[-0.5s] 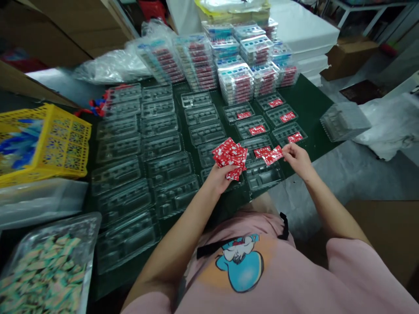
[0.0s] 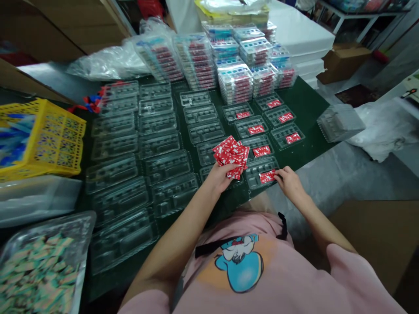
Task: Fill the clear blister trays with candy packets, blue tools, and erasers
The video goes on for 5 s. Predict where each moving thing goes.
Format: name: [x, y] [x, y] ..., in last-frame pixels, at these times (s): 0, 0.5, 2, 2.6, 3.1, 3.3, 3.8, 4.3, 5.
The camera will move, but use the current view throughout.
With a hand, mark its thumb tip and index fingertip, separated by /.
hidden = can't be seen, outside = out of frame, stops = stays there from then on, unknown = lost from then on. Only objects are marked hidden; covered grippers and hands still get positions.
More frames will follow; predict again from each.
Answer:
bunch of red candy packets: [231, 155] [205, 154] [171, 149] [180, 144] [175, 139] [177, 139] [178, 136] [165, 140] [178, 141]
red candy packet: hidden [234, 147] [227, 184] stops
left hand: [239, 167]/[236, 158] [215, 164]/[215, 154] [185, 159]/[182, 147] [194, 154]/[190, 145] [190, 146]/[186, 140] [188, 139]/[185, 139] [193, 141]/[187, 138] [181, 145]/[176, 142] [189, 144]/[187, 140]
right hand: [275, 175]/[273, 175] [236, 146]/[239, 149] [223, 147]/[219, 149] [211, 149]/[212, 151] [205, 125]/[211, 129] [203, 123]/[209, 126] [206, 125]/[211, 129] [217, 130]/[214, 128] [180, 135]/[185, 136]

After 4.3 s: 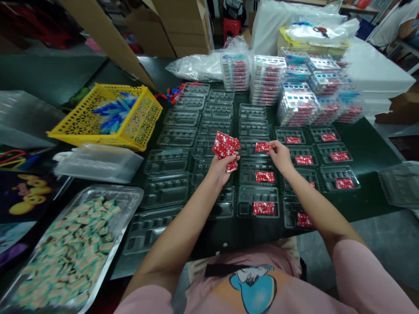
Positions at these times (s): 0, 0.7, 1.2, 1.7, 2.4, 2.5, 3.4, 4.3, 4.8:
bunch of red candy packets: [226, 148] [235, 152] [224, 150] [228, 137] [224, 126] [218, 122] [215, 124] [199, 123] [201, 114]
red candy packet: [263, 147] [259, 151] [257, 154] stops
red candy packet: hidden hidden [258, 123] [253, 132] stops
red candy packet: hidden hidden hidden hidden hidden [233, 120] hidden hidden [246, 109]
left hand: [237, 157]/[233, 152] [245, 159]/[242, 153] [232, 154]/[229, 146] [236, 139]/[233, 134] [232, 126]/[231, 124] [228, 121]/[224, 118] [223, 122]/[221, 119] [202, 121]/[201, 114] [205, 113]/[200, 108]
right hand: [269, 149]/[266, 146] [241, 148]/[243, 149] [262, 123]/[260, 123] [257, 129]/[253, 129] [234, 125]/[234, 124] [238, 119]/[240, 120] [237, 112]/[236, 107] [225, 99]/[225, 97] [205, 107]/[207, 106]

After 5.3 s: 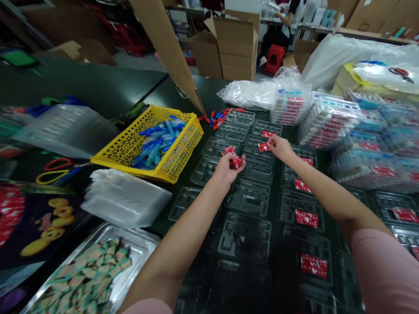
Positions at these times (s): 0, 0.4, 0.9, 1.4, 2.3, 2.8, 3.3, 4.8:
bunch of red candy packets: [232, 157] [236, 156] [216, 151] [214, 143] hidden hidden hidden hidden
red candy packet: hidden hidden [245, 116] [240, 122] stops
red candy packet: hidden hidden hidden hidden [221, 142] [227, 156] [223, 160] [223, 160]
left hand: [237, 157]/[234, 149] [246, 156]/[238, 153] [220, 151]/[216, 139] [221, 146]/[215, 139] [223, 143]/[222, 139] [231, 156]/[231, 154] [166, 195]/[158, 185] [42, 220]/[54, 202]
right hand: [271, 147]/[268, 145] [245, 156]/[246, 155] [253, 116]/[250, 116] [244, 118]/[242, 120] [242, 136]/[238, 140] [247, 140]/[239, 142] [248, 171]/[234, 174] [242, 280]/[235, 273]

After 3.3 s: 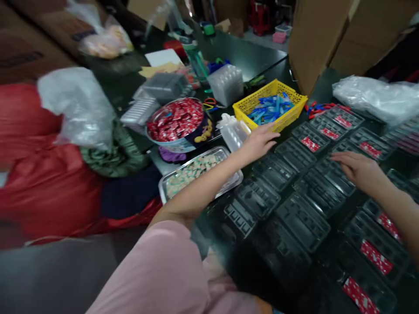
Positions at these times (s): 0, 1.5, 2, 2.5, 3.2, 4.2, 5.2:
bunch of red candy packets: hidden hidden hidden [128, 85] [254, 164] [270, 164] [254, 179]
red candy packet: hidden hidden hidden hidden [272, 181] [338, 178] [338, 178]
left hand: [275, 144]/[277, 134] [198, 123]/[204, 117] [163, 116]/[170, 108] [147, 96]/[137, 92] [259, 174]/[253, 162] [274, 175]/[270, 162] [259, 191]/[258, 177]
right hand: [341, 164]/[326, 159] [295, 236]/[288, 228] [286, 236]/[281, 229] [267, 223]/[261, 219] [280, 186]/[281, 179] [314, 177]/[314, 169] [326, 197]/[328, 191]

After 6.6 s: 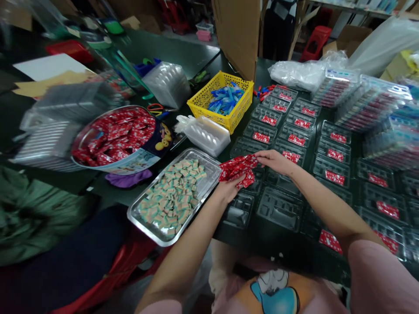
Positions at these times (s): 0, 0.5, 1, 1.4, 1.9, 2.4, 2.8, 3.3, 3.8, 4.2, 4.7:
bunch of red candy packets: [238, 169] [237, 184] [241, 200] [239, 220] [219, 221] [222, 223] [217, 228] [211, 229] [177, 230] [175, 238] [197, 228]
red candy packet: hidden [267, 148] [252, 157] stops
red candy packet: hidden hidden [226, 180] [226, 180] [252, 162] [290, 186] stops
red candy packet: hidden hidden hidden hidden hidden hidden hidden [222, 204] [217, 212] [224, 215] [233, 219]
left hand: [247, 175]/[243, 166] [244, 193]/[240, 181] [245, 209]/[241, 195] [244, 231]/[242, 216] [230, 229]/[223, 208] [234, 231]/[225, 211] [230, 236]/[222, 215] [223, 230]/[217, 212] [196, 226]/[189, 213] [194, 235]/[187, 224] [213, 228]/[207, 215]
right hand: [256, 158]/[250, 158] [274, 151]/[271, 150] [259, 156]/[257, 156] [232, 181]/[227, 174] [255, 168]/[249, 162] [292, 187]/[290, 185] [254, 185]/[255, 178] [256, 180]/[255, 180] [226, 208]/[218, 207] [229, 205]/[223, 204] [239, 225]/[235, 221]

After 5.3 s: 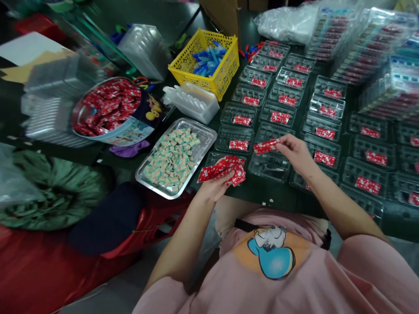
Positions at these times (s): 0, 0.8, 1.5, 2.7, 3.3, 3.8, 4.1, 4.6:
bunch of red candy packets: [223, 170] [237, 175] [251, 169] hidden hidden hidden hidden hidden
red candy packet: [266, 147] [270, 171] hidden [270, 174] [270, 174] [270, 174] [270, 174] hidden
bunch of blue plastic tools: hidden hidden hidden hidden hidden [213, 60] [205, 59] [205, 32]
left hand: [234, 173]/[231, 164] [248, 177]/[245, 168] [258, 174]/[254, 164] unknown
right hand: [274, 148]/[274, 148] [270, 177]/[267, 161] [264, 167]/[259, 162] [270, 148]/[266, 143] [295, 138]/[292, 134] [292, 127]/[288, 126] [280, 111]/[275, 112] [232, 40]/[228, 27]

